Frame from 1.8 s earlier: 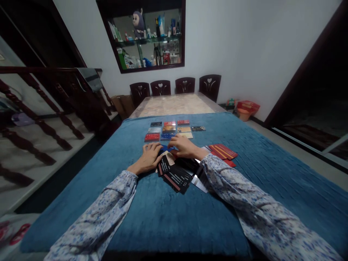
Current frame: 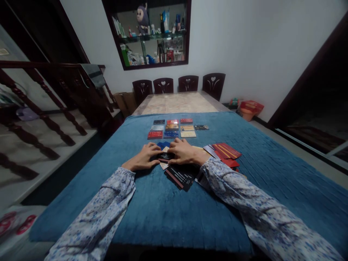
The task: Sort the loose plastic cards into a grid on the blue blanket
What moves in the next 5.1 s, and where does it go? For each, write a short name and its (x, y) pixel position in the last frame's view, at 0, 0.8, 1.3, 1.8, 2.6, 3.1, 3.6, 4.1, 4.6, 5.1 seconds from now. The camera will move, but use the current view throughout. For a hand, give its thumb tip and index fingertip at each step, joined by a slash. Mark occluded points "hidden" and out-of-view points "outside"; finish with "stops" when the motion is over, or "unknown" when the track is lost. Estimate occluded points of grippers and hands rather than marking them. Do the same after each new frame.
black plastic card: (165, 157) (165, 155) (164, 149) (165, 147) (165, 145) (166, 145) (166, 146) (164, 143) (160, 136) (158, 130)
left hand: (160, 161)/(166, 155) (161, 157)/(163, 157) (157, 151)/(161, 150) (156, 149)/(159, 144) (157, 152)/(160, 142) (158, 153)/(160, 140) (158, 152)/(160, 142) (155, 149)/(159, 140) (152, 141)/(156, 134) (152, 135)/(155, 130)
right hand: (167, 164)/(170, 156) (170, 158)/(167, 155) (171, 149)/(167, 148) (174, 148)/(169, 142) (174, 149)/(169, 140) (174, 150)/(169, 138) (173, 150)/(171, 141) (170, 148)/(170, 142) (167, 140)/(167, 135) (165, 134)/(167, 131)

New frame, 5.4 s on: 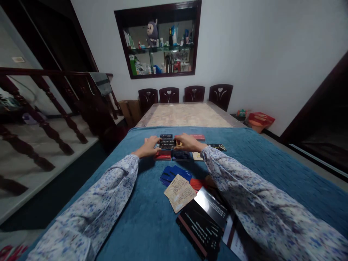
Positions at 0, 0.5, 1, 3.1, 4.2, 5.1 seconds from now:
left hand: (159, 149)/(162, 143) (160, 144)/(162, 139) (160, 142)/(162, 136) unknown
right hand: (175, 149)/(175, 144) (173, 144)/(172, 138) (172, 141)/(172, 137) (174, 139)/(173, 135) (183, 150)/(182, 152) (183, 175)/(177, 172)

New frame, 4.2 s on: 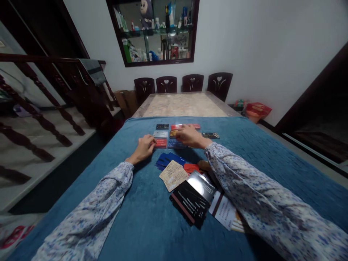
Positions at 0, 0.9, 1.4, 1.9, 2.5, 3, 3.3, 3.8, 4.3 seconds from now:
beige plastic card: (175, 175) (175, 175) (174, 176) (173, 176) (171, 173) (168, 166) (166, 164) (167, 162) (165, 161)
left hand: (154, 144)/(156, 145) (160, 163)/(163, 164) (167, 178)/(165, 172) (169, 182)/(166, 175) (166, 180)/(163, 181) (158, 169)/(163, 169) (156, 164)/(161, 160) (155, 165)/(158, 158) (156, 169)/(159, 158)
right hand: (178, 138)/(177, 141) (178, 162)/(172, 159) (176, 166)/(172, 167) (177, 167)/(171, 167) (176, 170)/(174, 167) (175, 161)/(172, 164) (175, 159)/(170, 157) (176, 158)/(169, 153) (177, 159)/(169, 153)

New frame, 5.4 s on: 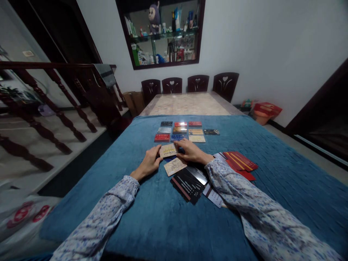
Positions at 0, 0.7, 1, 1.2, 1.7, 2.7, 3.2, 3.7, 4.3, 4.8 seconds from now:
beige plastic card: (168, 150) (170, 150) (172, 149) (177, 148) (189, 144) (198, 136) stops
left hand: (160, 158)/(163, 146) (161, 157)/(164, 147) (163, 155)/(166, 148) (167, 154)/(171, 147) (179, 150)/(182, 144) (188, 143)/(191, 138) (188, 142)/(189, 140) (188, 142)/(188, 140) (188, 142)/(189, 139) (187, 140)/(189, 136)
right hand: (176, 155)/(172, 147) (177, 155)/(176, 150) (180, 153)/(180, 150) (183, 153)/(182, 148) (195, 149)/(194, 144) (202, 142)/(201, 138) (204, 142)/(203, 141) (204, 143)/(203, 141) (204, 142)/(202, 141) (204, 140)/(203, 136)

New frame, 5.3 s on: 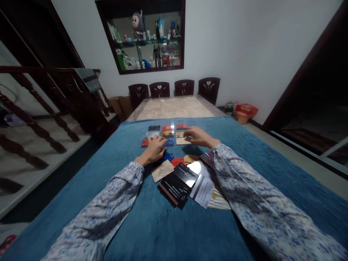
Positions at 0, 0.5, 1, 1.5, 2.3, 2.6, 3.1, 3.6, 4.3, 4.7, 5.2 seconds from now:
blue plastic card: (168, 157) (168, 157) (168, 157) (162, 156) (162, 156) (162, 155) (161, 149) stops
left hand: (164, 148)/(169, 142) (156, 155)/(164, 151) (153, 160)/(167, 155) (159, 159)/(164, 156) (159, 158)/(162, 158) (158, 158)/(161, 158) (155, 152)/(160, 154) (155, 150)/(161, 148) (155, 156)/(160, 147) (154, 155)/(159, 146) (154, 155)/(157, 143)
right hand: (186, 139)/(183, 138) (173, 147)/(170, 147) (170, 154)/(166, 154) (168, 159)/(165, 155) (170, 158)/(167, 156) (171, 156)/(168, 156) (169, 149)/(168, 152) (169, 147)/(167, 148) (172, 151)/(167, 145) stops

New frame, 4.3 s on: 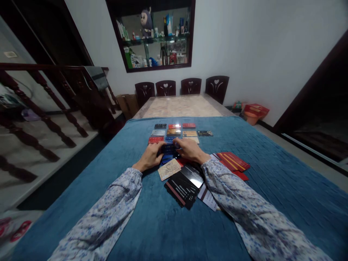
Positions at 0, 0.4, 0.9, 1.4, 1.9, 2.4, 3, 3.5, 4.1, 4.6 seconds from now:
blue plastic card: (169, 147) (170, 147) (169, 145) (168, 146) (169, 146) (171, 144) (173, 141) stops
left hand: (161, 154)/(167, 145) (161, 153)/(166, 144) (160, 153)/(163, 141) (160, 152)/(162, 141) (159, 152)/(164, 143) (161, 150)/(166, 141) (165, 145)/(168, 138) stops
right hand: (178, 150)/(173, 143) (178, 152)/(173, 143) (178, 153)/(174, 143) (178, 151)/(174, 141) (177, 152)/(174, 143) (178, 151)/(176, 143) (179, 146)/(178, 139) (179, 145)/(179, 137) (179, 145)/(179, 140) (178, 145)/(178, 140)

